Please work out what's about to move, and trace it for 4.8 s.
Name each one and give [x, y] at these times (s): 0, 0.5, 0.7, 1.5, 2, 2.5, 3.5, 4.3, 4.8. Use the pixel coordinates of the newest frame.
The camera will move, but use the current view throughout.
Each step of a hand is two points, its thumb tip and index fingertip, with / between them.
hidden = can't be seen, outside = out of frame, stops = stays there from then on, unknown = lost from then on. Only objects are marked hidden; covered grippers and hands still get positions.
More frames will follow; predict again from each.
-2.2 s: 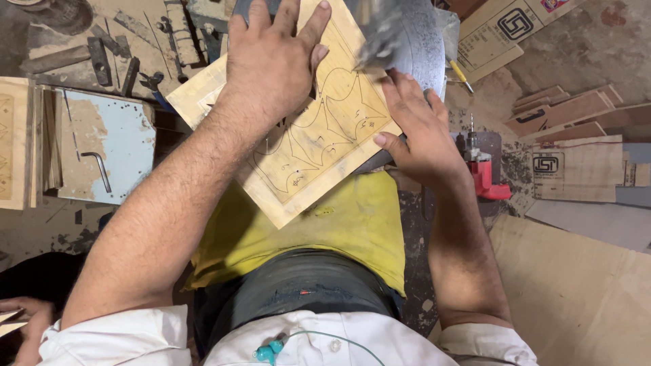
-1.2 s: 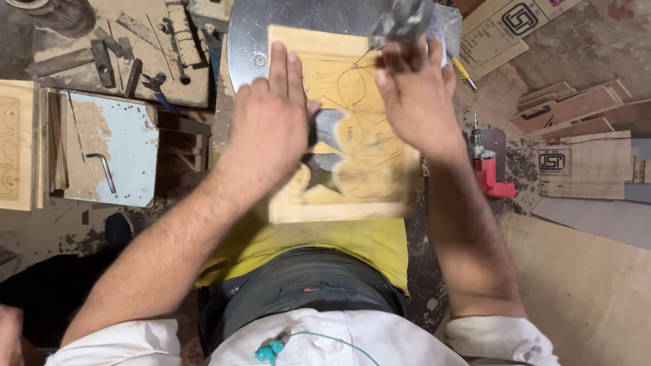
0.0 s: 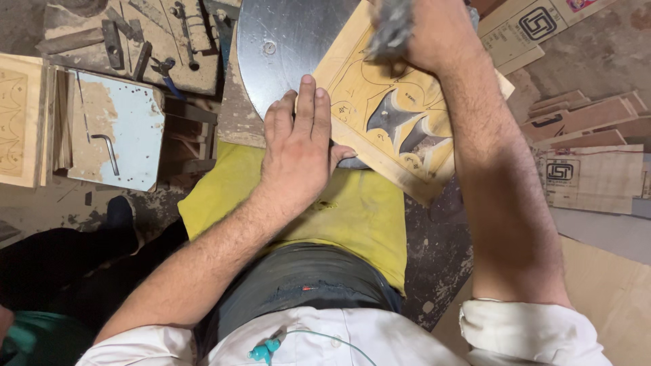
patterned plywood board with cutouts: [409, 94] [408, 95] [410, 95] [408, 96] [402, 100] [398, 109] [380, 110] [371, 104] [373, 108]
left hand: [350, 154]/[321, 96] [351, 152]/[321, 94] [351, 154]/[322, 98] [344, 145]/[320, 84] [335, 141]/[319, 75] [325, 137]/[321, 69] [312, 100]/[330, 38] [339, 103]/[316, 45] [338, 106]/[320, 50]
right hand: [377, 21]/[384, 17] [379, 25]/[395, 14] [379, 22]/[389, 12] [389, 20]/[395, 15] [399, 31]/[401, 22] [399, 52]/[410, 27] [407, 48]/[403, 28] [412, 44]/[411, 38] [411, 45]/[403, 25]

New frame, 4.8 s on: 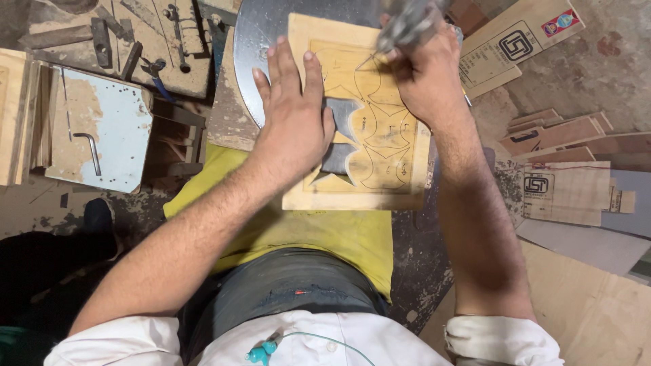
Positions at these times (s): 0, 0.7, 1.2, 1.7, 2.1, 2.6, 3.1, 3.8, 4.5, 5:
patterned plywood board with cutouts: [359, 114] [357, 110] [349, 107] [343, 110] [337, 111] [331, 110] [329, 106] [329, 100] [329, 95] [332, 91]
left hand: [324, 111]/[308, 54] [320, 107]/[309, 47] [316, 97]/[316, 38] [316, 93]/[323, 35] [314, 89]/[325, 33] [309, 85]/[329, 29] [311, 83]/[334, 32] [313, 75]/[324, 52] [314, 72]/[327, 52] [318, 66]/[323, 46]
right hand: [396, 54]/[388, 35] [398, 66]/[396, 54] [402, 67]/[396, 47] [399, 73]/[400, 57] [398, 83]/[397, 59] [396, 84]/[394, 61] [397, 84]/[400, 60] [403, 88]/[401, 65] [401, 79]/[402, 52] [404, 75]/[406, 50]

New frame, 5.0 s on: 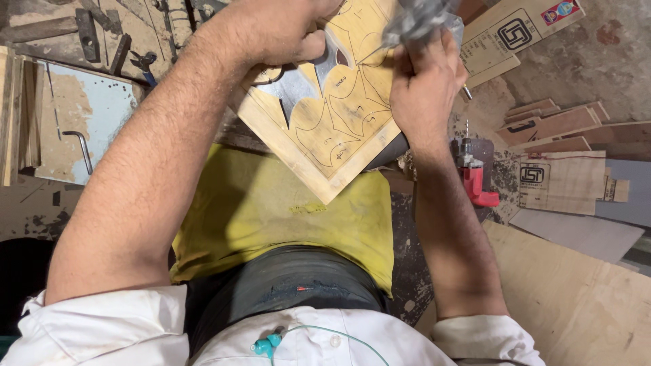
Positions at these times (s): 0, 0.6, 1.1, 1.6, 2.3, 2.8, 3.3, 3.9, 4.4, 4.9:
patterned plywood board with cutouts: [332, 73] [339, 76] [348, 81] [355, 83] [354, 57] [354, 54] [354, 54] [353, 49] stops
left hand: [318, 46]/[323, 24] [314, 46]/[332, 11] [314, 49]/outside [310, 132]/[286, 76] [339, 157]/[311, 85] [337, 165]/[315, 80] [336, 164]/[316, 77] [334, 163]/[315, 74] [333, 160]/[315, 70] [331, 158]/[316, 68]
right hand: [406, 56]/[407, 30] [360, 122]/[393, 82] [353, 136]/[388, 92] [384, 80]/[400, 52] [376, 61]/[385, 39] [378, 55]/[384, 40] [383, 53]/[391, 32] [384, 58]/[389, 41] [384, 54]/[391, 25] [385, 53]/outside

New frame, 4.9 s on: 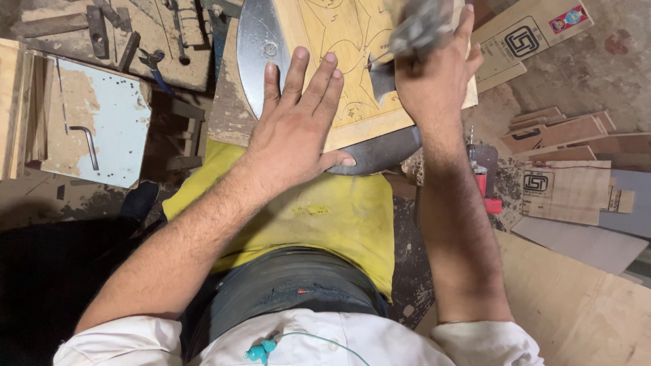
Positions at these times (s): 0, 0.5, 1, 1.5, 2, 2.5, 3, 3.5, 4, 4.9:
patterned plywood board with cutouts: [373, 53] [375, 50] [375, 51] [372, 50] [364, 38] [363, 38] [375, 43] [396, 81] [393, 109] [401, 84]
left hand: [346, 165]/[336, 75] [347, 161]/[335, 71] [348, 159]/[337, 69] [355, 155]/[332, 67] [361, 148]/[328, 64] [361, 148]/[327, 64] [351, 150]/[334, 66] [308, 124]/[341, 71] [307, 110]/[347, 69] [321, 128]/[334, 65]
right hand: [404, 60]/[426, 5] [408, 60]/[420, 17] [413, 61]/[419, 31] [412, 54]/[411, 26] [400, 37]/[399, 22] [384, 25]/[392, 14] [420, 53]/[423, 16] [392, 168]/[427, 129] [364, 190]/[410, 163] [387, 169]/[424, 130]

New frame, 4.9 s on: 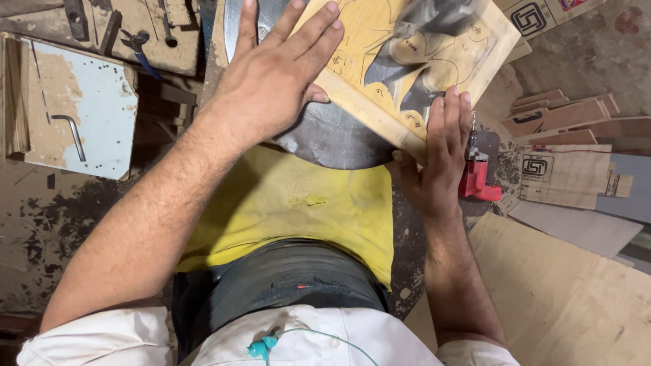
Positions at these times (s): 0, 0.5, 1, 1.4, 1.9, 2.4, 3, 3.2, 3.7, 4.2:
left hand: [323, 101]/[339, 28] [324, 89]/[339, 18] [329, 87]/[345, 16] [326, 91]/[349, 20] [326, 90]/[350, 21] [330, 89]/[349, 19] [331, 90]/[346, 19] [332, 88]/[346, 16] [331, 89]/[348, 18] [332, 83]/[348, 13]
right hand: [396, 146]/[437, 102] [394, 140]/[435, 97] [393, 139]/[436, 98] [389, 142]/[434, 105] [390, 144]/[426, 110] [388, 142]/[422, 110] [393, 138]/[423, 106] [394, 135]/[424, 103] [392, 139]/[423, 108] [394, 134]/[425, 102]

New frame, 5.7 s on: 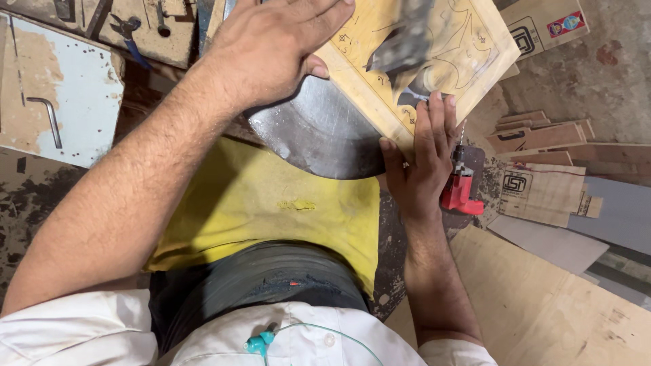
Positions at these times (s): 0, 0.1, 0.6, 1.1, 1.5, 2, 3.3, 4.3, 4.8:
left hand: [332, 74]/[349, 5] [332, 73]/[349, 6] [331, 70]/[351, 1] [322, 80]/[345, 12] [319, 87]/[340, 21] [327, 104]/[333, 34] [323, 58]/[333, 6] [114, 103]/[59, 88] [324, 23]/outside
right hand: [384, 136]/[420, 104] [384, 138]/[423, 104] [439, 99]/[443, 85] [450, 90]/[447, 78] [445, 136]/[425, 131] [450, 140]/[434, 136] [459, 142]/[443, 135] [480, 153]/[446, 143] [514, 24]/[553, 3]

